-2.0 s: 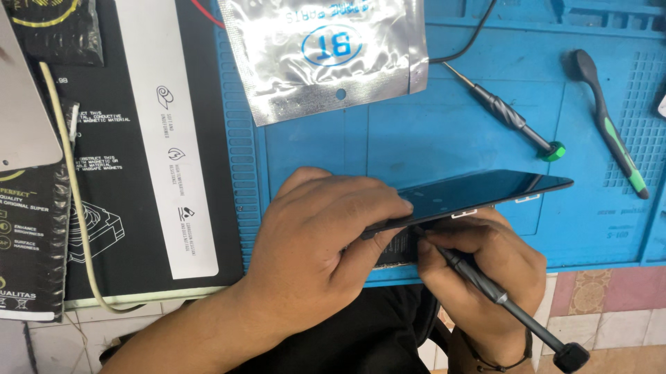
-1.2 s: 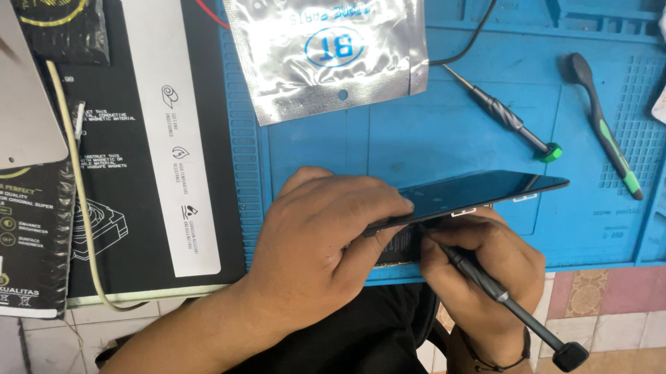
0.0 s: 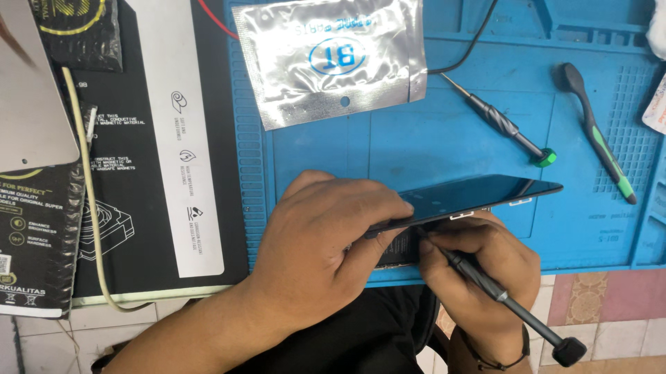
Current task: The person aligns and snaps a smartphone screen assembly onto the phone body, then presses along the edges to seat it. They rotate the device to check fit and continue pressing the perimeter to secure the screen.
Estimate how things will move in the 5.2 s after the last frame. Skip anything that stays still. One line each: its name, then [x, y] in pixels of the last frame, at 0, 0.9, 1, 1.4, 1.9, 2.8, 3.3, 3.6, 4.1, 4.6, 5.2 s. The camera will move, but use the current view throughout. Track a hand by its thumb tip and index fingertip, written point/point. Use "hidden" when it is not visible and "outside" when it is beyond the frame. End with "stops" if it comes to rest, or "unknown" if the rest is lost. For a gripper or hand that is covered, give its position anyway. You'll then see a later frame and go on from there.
grey screwdriver with black cap: [499, 294] [494, 299] [513, 313] [575, 240] [579, 188] stops
black phone screen assembly: [464, 198] [461, 216] [458, 224] [460, 240] [470, 232] [459, 213] [459, 218] [459, 215] [459, 215] [464, 227] [447, 245]
left hand: [398, 229]/[402, 210] [400, 242]/[399, 226] [401, 251]/[398, 233] [398, 265]/[399, 251] [409, 259]/[408, 243] [400, 239]/[404, 220] [399, 247]/[404, 225] [400, 244]/[405, 222] [398, 245]/[404, 225] [408, 253]/[407, 233] [417, 300]/[404, 262]
right hand: [425, 241]/[445, 238] [426, 252]/[441, 248] [444, 261]/[468, 261] [589, 209]/[600, 214] [485, 270]/[488, 267] [421, 250]/[416, 242] [419, 254]/[416, 244] [419, 254]/[414, 242] [412, 266]/[415, 243] [416, 288]/[426, 255] [511, 228]/[539, 225]

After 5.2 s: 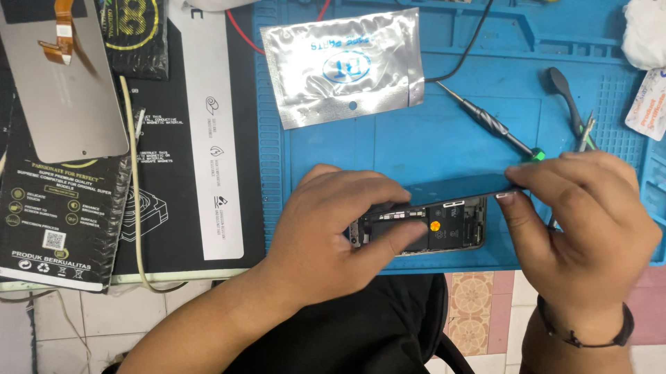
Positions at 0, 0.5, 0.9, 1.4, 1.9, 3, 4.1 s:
black phone screen assembly: [441, 194] [428, 213] [419, 223] [411, 241] [406, 254] [467, 343] [404, 289]
silver smartphone body: [418, 225] [418, 225] [418, 225] [416, 238] [413, 248] [432, 302] [384, 277]
left hand: [414, 233]/[404, 202] [378, 245]/[379, 195] [372, 276]/[368, 191] [361, 289]/[366, 207] [362, 305]/[357, 220] outside/[418, 295] outside/[380, 217]
right hand: [499, 185]/[520, 177] [489, 235]/[507, 221] [468, 252]/[491, 233] [430, 285]/[436, 205] [427, 295]/[412, 207] [441, 353]/[445, 248] outside/[421, 249]

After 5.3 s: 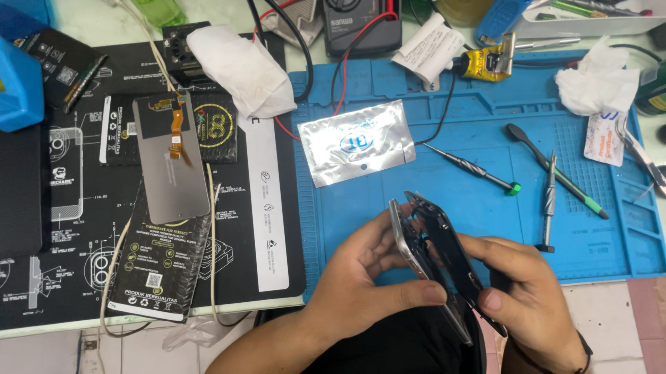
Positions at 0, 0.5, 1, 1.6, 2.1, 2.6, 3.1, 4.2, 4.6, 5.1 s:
black phone screen assembly: [451, 255] [438, 260] [430, 273] [443, 286] [455, 282] [424, 273] [420, 277] [417, 283] [425, 283] [431, 293]
silver smartphone body: [429, 270] [418, 271] [412, 277] [418, 287] [417, 286] [401, 298] [401, 305] [399, 290] [411, 283] [421, 294]
left hand: [438, 296]/[426, 208] [424, 305]/[409, 208] [420, 331]/[410, 218] [422, 351]/[419, 228] [426, 341]/[421, 237] [379, 324]/[406, 228] [381, 337]/[401, 230] [400, 329]/[401, 221] [419, 350]/[412, 233] [422, 359]/[417, 239]
right hand: [486, 296]/[451, 237] [467, 312]/[445, 245] [453, 325]/[439, 249] [455, 342]/[450, 260] [473, 335]/[456, 260] [461, 340]/[442, 257] [453, 360]/[445, 266] [446, 330]/[437, 256] [442, 340]/[439, 258] [442, 338]/[440, 266]

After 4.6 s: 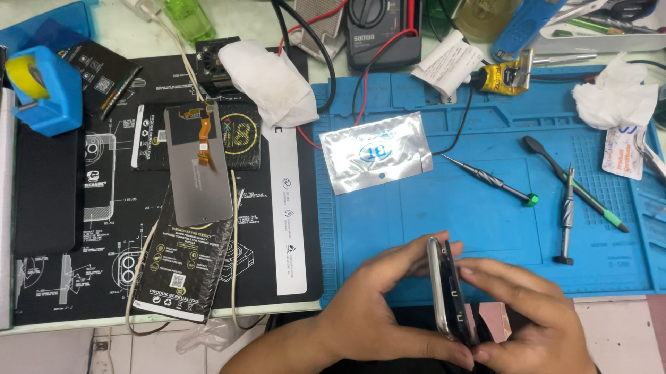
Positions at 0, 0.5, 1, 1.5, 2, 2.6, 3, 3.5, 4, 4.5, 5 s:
black phone screen assembly: [456, 294] [461, 305] [466, 307] [474, 306] [479, 307] [488, 315] [509, 321] [503, 317] [493, 319] [492, 314] [478, 292]
silver smartphone body: [440, 294] [451, 306] [454, 308] [458, 305] [460, 306] [462, 313] [472, 320] [470, 316] [466, 318] [465, 313] [453, 293]
left hand: [452, 364]/[443, 242] outside/[449, 248] [456, 373]/[453, 249] outside/[453, 249] outside/[455, 252] outside/[458, 258] outside/[470, 264] outside/[468, 262] outside/[465, 259] [476, 362]/[459, 255] [472, 320]/[442, 240]
right hand: [473, 355]/[467, 270] [472, 353]/[468, 278] [467, 348]/[470, 277] [460, 348]/[468, 277] [463, 357]/[463, 277] [465, 347]/[465, 282] [490, 302]/[473, 272] [475, 344]/[473, 286] [470, 352]/[465, 288] [469, 349]/[461, 281] [461, 322]/[458, 272]

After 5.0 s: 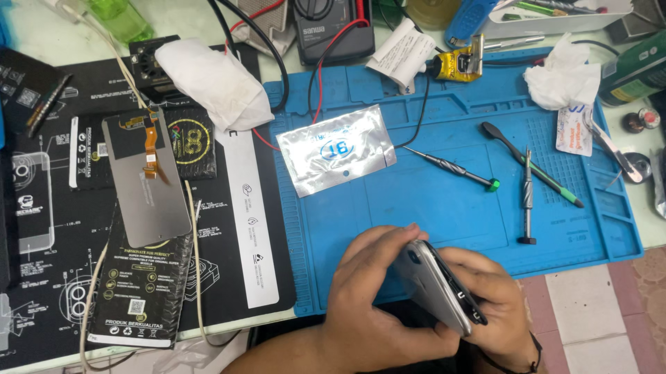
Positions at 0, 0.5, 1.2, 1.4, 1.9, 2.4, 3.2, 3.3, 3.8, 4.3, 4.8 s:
black phone screen assembly: [456, 284] [451, 288] [448, 282] [450, 287] [448, 293] [441, 287] [442, 284] [448, 285] [449, 267] [456, 225] [443, 204]
silver smartphone body: [431, 288] [435, 290] [446, 302] [452, 308] [449, 314] [443, 315] [436, 305] [440, 298] [443, 280] [445, 248] [432, 235]
left hand: [452, 315]/[413, 235] [465, 297]/[414, 229] [485, 315]/[440, 269] [483, 314]/[443, 273] [479, 319]/[443, 281] [481, 309]/[433, 281] [483, 314]/[421, 267] [479, 316]/[422, 259] [475, 290]/[426, 242] [462, 259]/[426, 204] [451, 248]/[407, 186]
right hand: [442, 314]/[435, 264] [479, 315]/[496, 292] [497, 328]/[507, 309] [502, 328]/[509, 311] [504, 336]/[511, 323] [497, 327]/[506, 319] [484, 310]/[498, 296] [485, 304]/[496, 288] [483, 287]/[490, 270] [492, 241]/[496, 228] [478, 207]/[480, 196]

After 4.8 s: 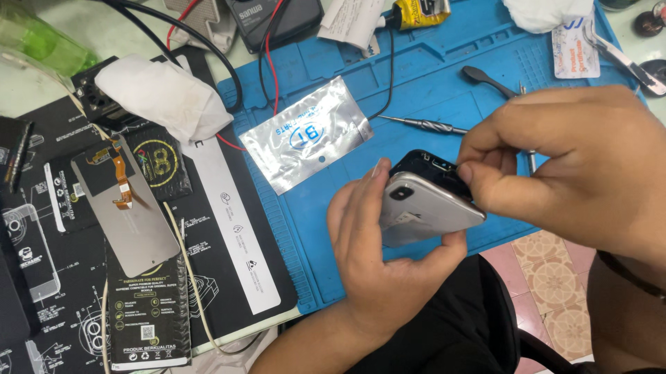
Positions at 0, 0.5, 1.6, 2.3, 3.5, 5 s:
black phone screen assembly: [432, 175] [417, 166] [408, 152] [405, 150] [411, 212] [411, 221]
silver smartphone body: [425, 212] [405, 207] [393, 188] [388, 188] [421, 234] [418, 240]
left hand: [451, 220]/[383, 166] [430, 218]/[359, 168] [417, 205]/[349, 159] [415, 205]/[344, 155] [450, 233]/[419, 220] [442, 240]/[419, 224]
right hand: [473, 169]/[472, 156] [451, 162]/[454, 145] [442, 150]/[444, 140] [439, 150]/[438, 143] [483, 208]/[481, 195] [482, 232]/[491, 212]

